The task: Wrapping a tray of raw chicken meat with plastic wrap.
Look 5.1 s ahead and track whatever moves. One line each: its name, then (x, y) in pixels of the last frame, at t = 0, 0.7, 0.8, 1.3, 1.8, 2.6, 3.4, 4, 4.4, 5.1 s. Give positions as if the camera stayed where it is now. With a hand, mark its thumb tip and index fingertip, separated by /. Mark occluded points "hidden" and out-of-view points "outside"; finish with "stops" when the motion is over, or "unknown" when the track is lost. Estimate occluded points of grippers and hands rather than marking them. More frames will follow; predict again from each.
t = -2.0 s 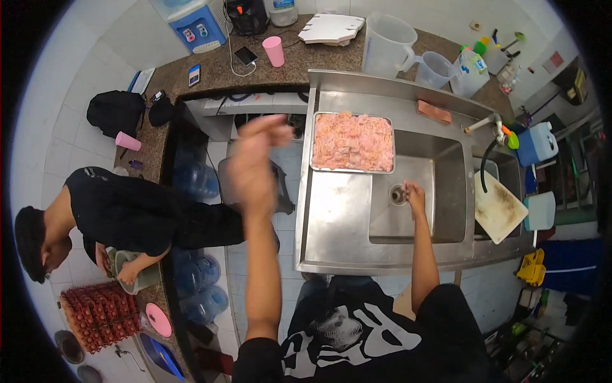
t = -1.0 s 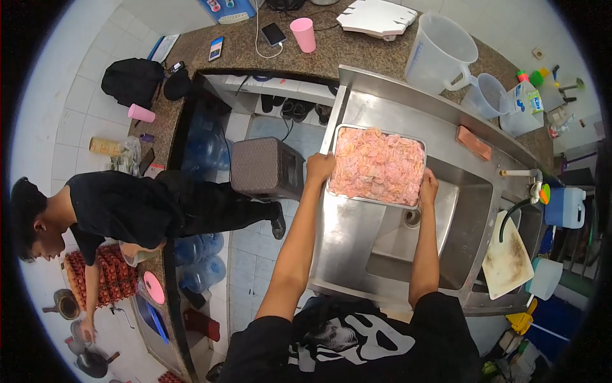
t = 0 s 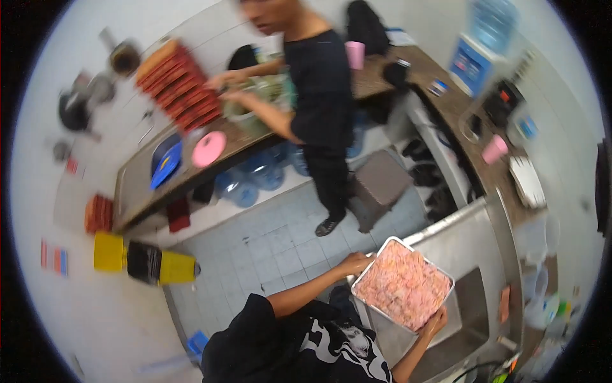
metal tray of raw chicken: (403, 285) (188, 248) (172, 240) (138, 221) (133, 198) (143, 185) stops
roll of plastic wrap: (306, 37) (306, 37) (306, 37) (306, 37) (306, 37) (306, 37) (178, 130) (132, 170) (131, 196) (141, 202)
left hand: (379, 256)/(371, 269) (173, 249)/(188, 263) (158, 249)/(173, 260) (128, 241)/(139, 248) (123, 215)/(130, 218) (139, 195)/(143, 201) (140, 177)/(140, 173) (137, 180)/(140, 170) (131, 198)/(135, 198) (133, 211)/(134, 214)
right hand: (447, 307)/(438, 309) (264, 227)/(262, 236) (240, 219)/(238, 227) (178, 196)/(179, 205) (158, 178)/(160, 186) (159, 175)/(163, 176) (174, 138)/(183, 122) (125, 172)/(132, 158) (135, 196)/(144, 185) (148, 203)/(151, 187)

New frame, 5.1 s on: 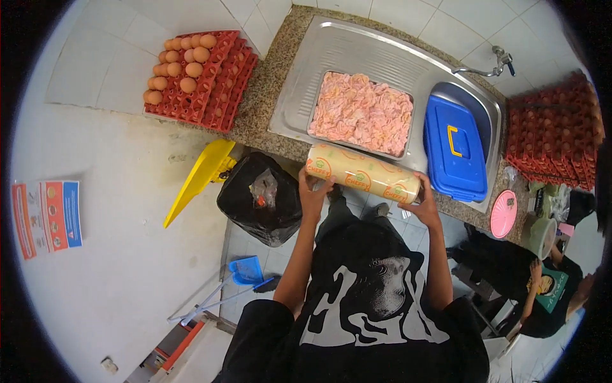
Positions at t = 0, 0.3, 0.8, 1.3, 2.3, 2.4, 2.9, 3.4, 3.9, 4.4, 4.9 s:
roll of plastic wrap: (363, 173) (368, 171) (370, 176) (344, 168) (340, 173) (339, 173) (353, 171) (358, 171) (364, 185) stops
left hand: (331, 179)/(312, 164) (323, 176)/(316, 166) (307, 189)/(313, 194) (303, 163)/(328, 137) (295, 171)/(309, 158) (295, 171)/(309, 158) (323, 162)/(323, 163) (330, 174)/(330, 151) (333, 198)/(333, 173) (332, 195)/(319, 167) (367, 188)/(371, 177)
right hand: (400, 206)/(413, 174) (404, 199)/(419, 171) (431, 161)/(425, 170) (305, 140)/(314, 131) (389, 189)/(390, 184) (390, 186)/(391, 182) (406, 186)/(404, 185) (413, 184)/(404, 186) (388, 196)/(392, 196) (382, 208)/(384, 208) (388, 202)/(389, 203)

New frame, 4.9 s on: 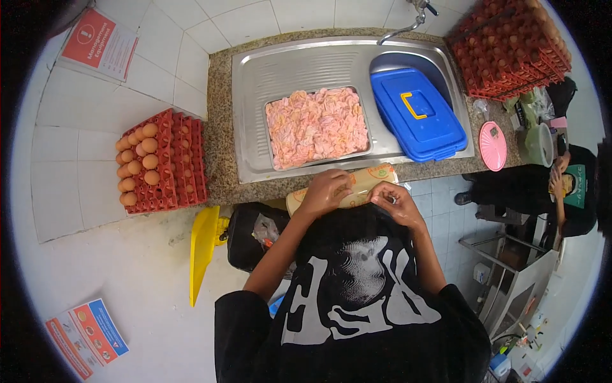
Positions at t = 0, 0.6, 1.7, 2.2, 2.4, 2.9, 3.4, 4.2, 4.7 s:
roll of plastic wrap: (346, 189) (342, 184) (341, 180) (352, 176) (355, 174) (358, 169) (356, 163) (366, 151) (372, 144)
left hand: (350, 195)/(349, 183) (340, 192)/(334, 186) (324, 198)/(322, 184) (312, 183)/(311, 179) (310, 184)/(309, 182) (313, 193)/(311, 190) (309, 202)/(308, 197) (312, 229)/(315, 220) (311, 246)/(318, 237)
right hand: (374, 199)/(376, 199) (376, 167)/(379, 164) (373, 182)/(376, 161) (388, 173)/(390, 167) (393, 166)/(394, 162) (398, 159)/(399, 157) (417, 163)/(417, 158) (449, 179)/(450, 166) (468, 198)/(470, 182)

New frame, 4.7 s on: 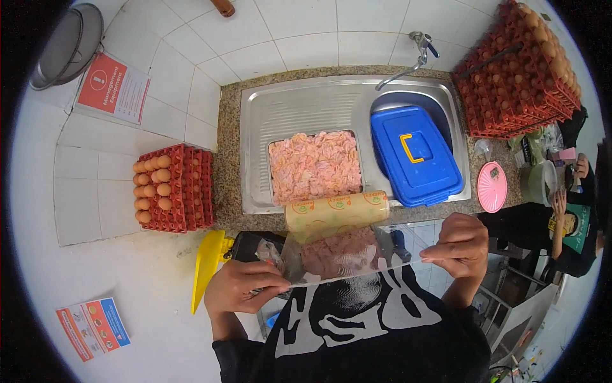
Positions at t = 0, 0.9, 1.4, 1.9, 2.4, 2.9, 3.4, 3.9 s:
roll of plastic wrap: (338, 214) (341, 211) (336, 216) (333, 232) (327, 232) (326, 204) (334, 214) (335, 212)
left hand: (282, 289)/(286, 284) (275, 315)/(282, 310) (267, 338)/(281, 336) (240, 226)/(239, 219) (249, 125)/(251, 125) (275, 90)/(277, 89) (296, 115)/(295, 113) (301, 113)/(299, 110)
right hand: (425, 265)/(427, 254) (436, 293)/(433, 288) (438, 330)/(440, 325) (443, 208)/(440, 199) (392, 87)/(391, 84) (362, 57)/(358, 60) (351, 107)/(353, 107) (355, 96)/(357, 97)

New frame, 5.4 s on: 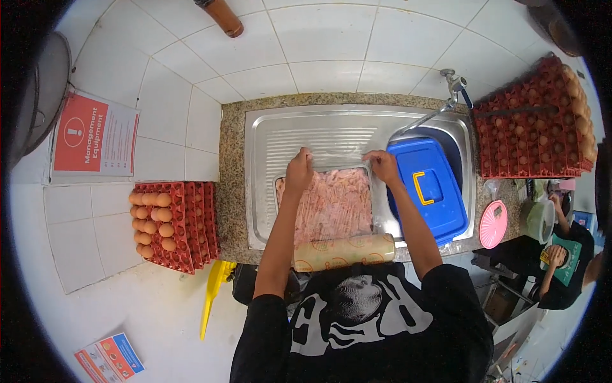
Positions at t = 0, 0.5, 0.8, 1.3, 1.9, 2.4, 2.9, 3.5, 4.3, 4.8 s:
metal tray of raw chicken: (326, 205) (326, 205) (326, 205) (326, 205) (326, 205) (325, 206) (323, 196) (311, 186) (329, 236) (322, 199)
left hand: (311, 154)/(310, 153) (304, 165)/(301, 158) (307, 167)/(307, 165) (300, 170)/(294, 172) (306, 170)/(307, 167) (273, 198)/(274, 204) (271, 191)/(274, 200) (227, 182)/(242, 183) (275, 234)/(283, 242) (271, 200)/(277, 212)
right hand: (374, 158)/(368, 157) (373, 170)/(368, 165) (375, 173)/(371, 171) (372, 172)/(372, 173) (361, 165)/(359, 162) (367, 167)/(368, 165) (366, 154)/(365, 151) (378, 117)/(376, 112) (368, 194)/(367, 194) (359, 155)/(359, 156)

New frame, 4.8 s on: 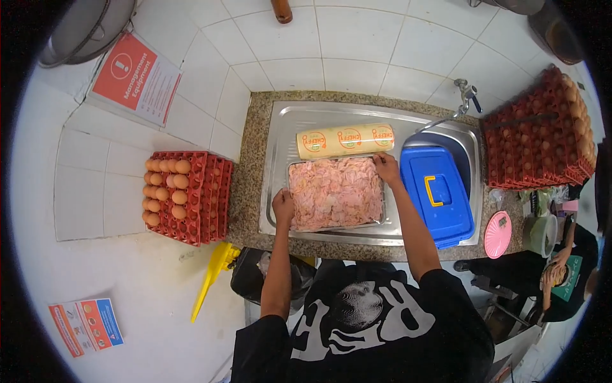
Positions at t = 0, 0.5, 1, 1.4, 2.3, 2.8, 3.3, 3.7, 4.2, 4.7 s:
metal tray of raw chicken: (336, 193) (335, 190) (335, 190) (335, 190) (335, 190) (335, 190) (336, 194) (338, 179) (335, 114) (349, 214)
roll of plastic wrap: (345, 141) (345, 135) (343, 118) (344, 139) (346, 238) (336, 257) stops
left hand: (286, 188)/(291, 200) (297, 149)/(292, 149) (298, 113)/(301, 117) (286, 144)/(293, 146) (297, 215)/(299, 216) (291, 232)/(290, 235) (289, 185)/(287, 184) (284, 168)/(286, 172) (248, 111)/(259, 119) (295, 207)/(299, 216)
right hand: (375, 155)/(374, 157) (387, 145)/(392, 146) (384, 111)/(383, 115) (399, 136)/(395, 135) (390, 220)/(388, 220) (379, 245)/(376, 249) (380, 204)/(382, 206) (387, 178)/(384, 184) (418, 106)/(411, 116) (399, 206)/(397, 214)

